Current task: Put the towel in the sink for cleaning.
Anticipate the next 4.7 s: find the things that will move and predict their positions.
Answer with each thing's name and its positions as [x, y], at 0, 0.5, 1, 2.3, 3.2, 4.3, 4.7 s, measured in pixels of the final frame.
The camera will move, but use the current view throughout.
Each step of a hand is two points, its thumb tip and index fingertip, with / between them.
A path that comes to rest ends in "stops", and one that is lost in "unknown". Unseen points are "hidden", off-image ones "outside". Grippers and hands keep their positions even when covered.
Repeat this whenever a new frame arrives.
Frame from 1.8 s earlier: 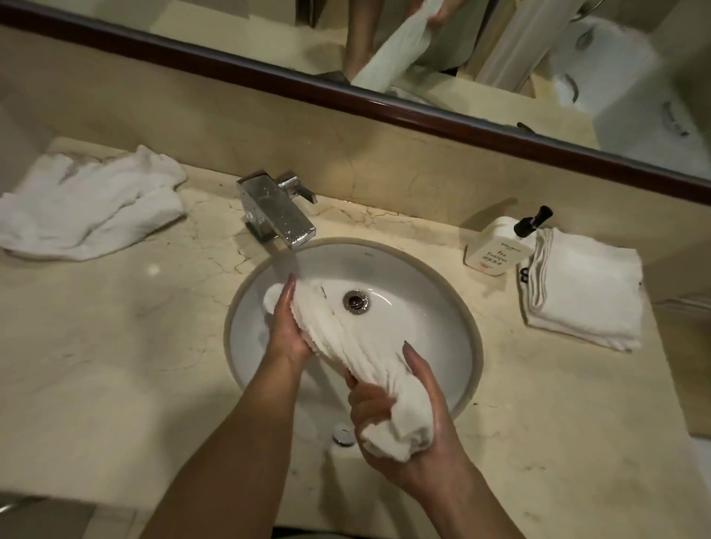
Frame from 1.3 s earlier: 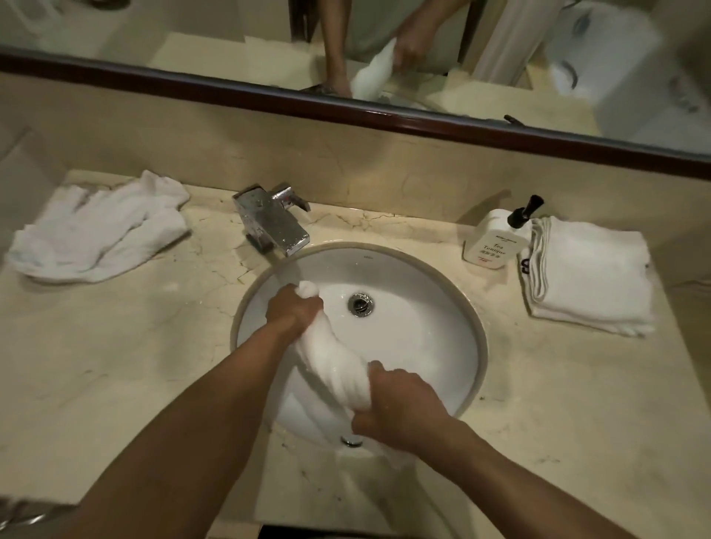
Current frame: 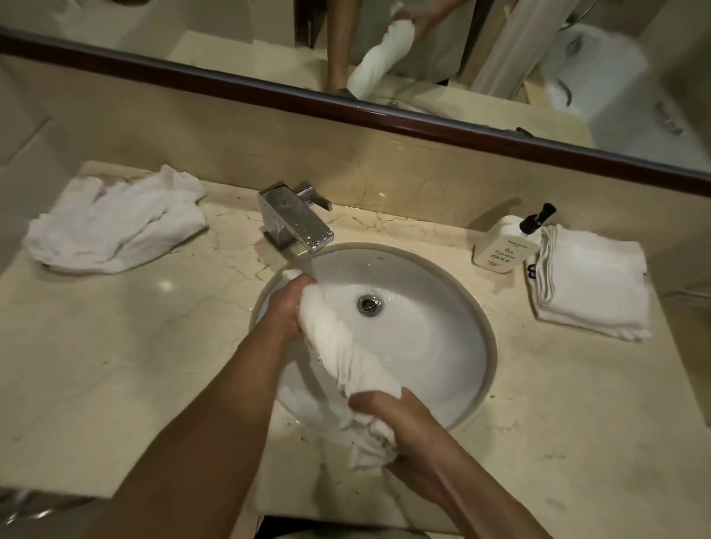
white towel with dark logo: [347, 358] [348, 358] [365, 350] [361, 354] [366, 348] [369, 338] [373, 346]
left hand: [318, 280]/[319, 288] [330, 303]/[318, 305] [312, 294]/[326, 299] [347, 281]/[335, 294] [342, 276]/[342, 278] [319, 263]/[339, 276] [311, 299]/[318, 292]
right hand: [349, 411]/[338, 405] [399, 386]/[395, 365] [390, 390]/[386, 389] [382, 404]/[397, 378] [393, 378]/[361, 394] [393, 367]/[394, 380] [425, 379]/[390, 367]

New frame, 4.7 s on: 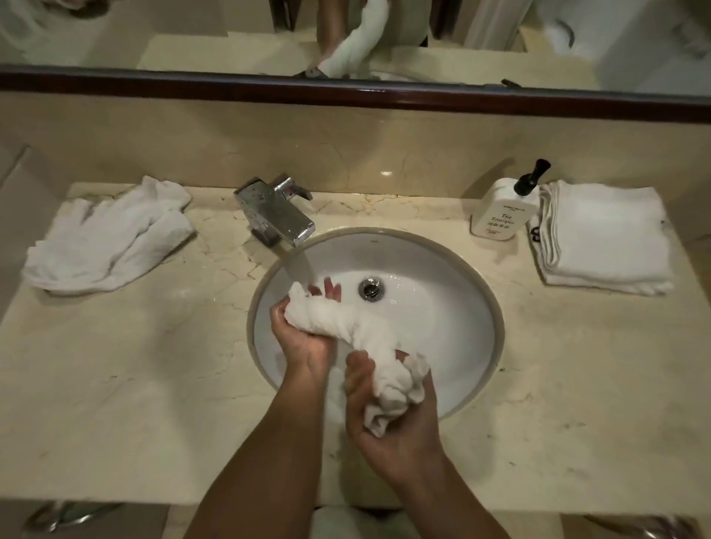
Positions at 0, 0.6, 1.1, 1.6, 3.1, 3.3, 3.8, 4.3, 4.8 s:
white towel with dark logo: [364, 333] [361, 347] [352, 346] [379, 316] [367, 341] [396, 317] [433, 311] [605, 381] outside
left hand: [301, 293]/[309, 284] [338, 291]/[341, 297] [329, 306]/[330, 306] [335, 273]/[348, 281] [341, 303]/[341, 311] [341, 287]/[345, 285] [450, 359]/[437, 232] [576, 250]/[593, 264] outside
right hand: [410, 365]/[381, 353] [362, 407]/[367, 420] [364, 395]/[373, 378] [375, 352]/[385, 356] [389, 382]/[395, 360] [410, 371]/[427, 337] [444, 308]/[415, 241] outside/[649, 317] outside

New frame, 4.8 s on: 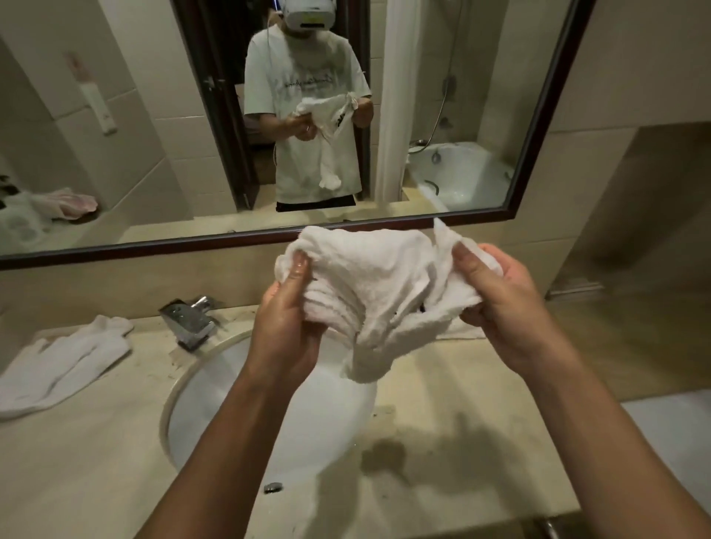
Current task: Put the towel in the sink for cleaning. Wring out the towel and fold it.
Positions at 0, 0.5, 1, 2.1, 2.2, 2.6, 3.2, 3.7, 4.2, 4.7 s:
white towel with dark logo: [375, 300] [413, 326] [434, 358] [474, 331] [477, 323] [454, 381] [435, 370] [427, 356] [420, 386] [441, 314]
left hand: [305, 256]/[327, 251] [355, 270]/[367, 267] [455, 326]/[465, 316] [435, 244]/[433, 261] [441, 226]/[441, 240] [449, 372]/[424, 338] [421, 355]/[403, 337] [411, 324]/[407, 333] [396, 347]/[396, 352] [405, 281]/[402, 284]
right hand: [457, 247]/[451, 262] [472, 233]/[487, 242] [456, 285]/[442, 285] [564, 236]/[565, 243] [558, 247]/[566, 247] [496, 397]/[516, 372] [465, 341]/[482, 323] [477, 327]/[465, 312] [468, 396]/[477, 375] [482, 264]/[480, 251]

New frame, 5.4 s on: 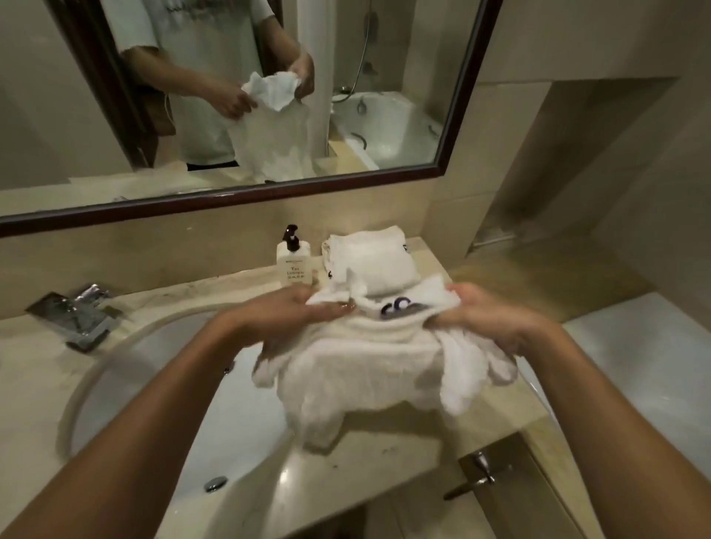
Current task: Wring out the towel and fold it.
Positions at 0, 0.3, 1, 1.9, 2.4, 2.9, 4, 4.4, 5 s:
white towel with dark logo: [375, 358] [373, 423] [365, 425] [359, 424] [374, 415] [350, 422] [357, 415] [359, 408] [365, 414]
left hand: [351, 306]/[344, 319] [346, 382]/[350, 381] [321, 375]/[331, 390] [337, 363]/[334, 386] [338, 402]/[342, 387] [331, 371]/[325, 379] [299, 379]/[288, 387] [283, 342]/[289, 335] [312, 359]/[327, 345]
right hand: [423, 321]/[418, 305] [405, 402]/[398, 377] [365, 400]/[360, 386] [361, 387]/[361, 369] [353, 421]/[335, 386] [350, 388]/[352, 387] [354, 359]/[349, 359] [353, 381]/[342, 386] [348, 356]/[342, 365]

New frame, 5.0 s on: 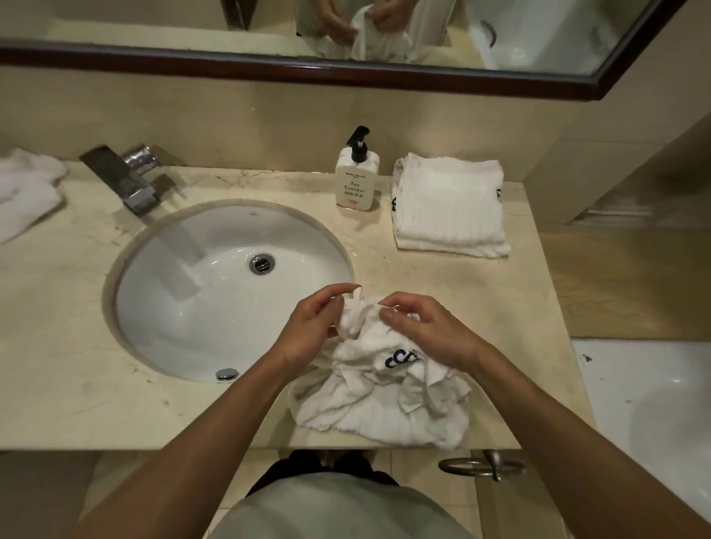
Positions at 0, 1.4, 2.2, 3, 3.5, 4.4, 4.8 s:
white towel with dark logo: [380, 378] [367, 356] [385, 364] [384, 374] [395, 375] [390, 369] [426, 308]
left hand: [340, 298]/[361, 288] [292, 236]/[300, 250] [342, 302]/[342, 312] [383, 344]/[395, 354] [433, 322]/[433, 323] [406, 294]/[416, 305] [467, 257]/[497, 234]
right hand: [381, 309]/[372, 317] [381, 326]/[403, 309] [455, 342]/[477, 340] [435, 324]/[449, 311] [432, 331]/[440, 317] [417, 318]/[419, 314] [464, 262]/[478, 259]

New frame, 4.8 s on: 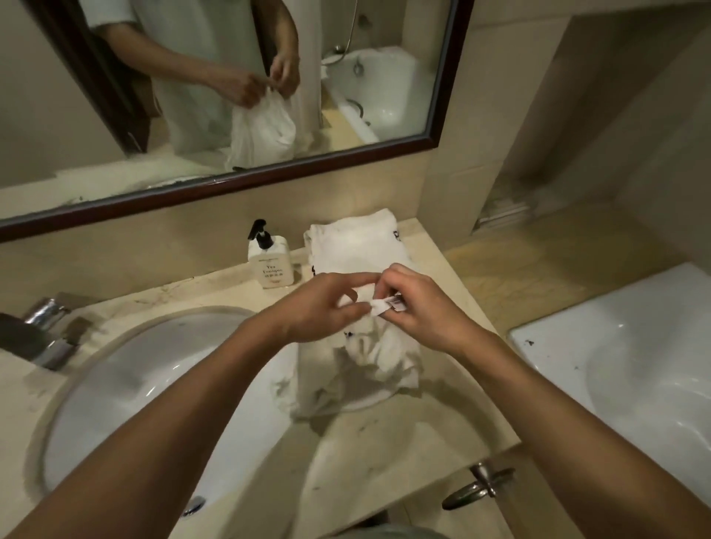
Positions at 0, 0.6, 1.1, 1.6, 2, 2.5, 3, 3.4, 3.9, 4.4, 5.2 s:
white towel with dark logo: [353, 361] [358, 349] [329, 345] [328, 326] [315, 329] [334, 339] [343, 340] [333, 326] [331, 325] [328, 332] [323, 324]
left hand: [370, 305]/[387, 278] [369, 264]/[363, 273] [352, 275]/[352, 280] [252, 238]/[262, 247] [218, 223]/[224, 247] [373, 303]/[365, 264] [369, 282]/[341, 305] [348, 249]/[326, 276] [342, 239]/[353, 271] [352, 239]/[370, 266] [335, 248]/[336, 272]
right hand: [371, 309]/[378, 304] [392, 283]/[391, 276] [350, 294]/[361, 292] [431, 273]/[440, 265] [430, 305]/[427, 303] [386, 276]/[389, 268] [398, 266]/[390, 256] [408, 250]/[398, 244] [377, 259]/[375, 260] [365, 257]/[364, 251] [364, 269]/[366, 274]

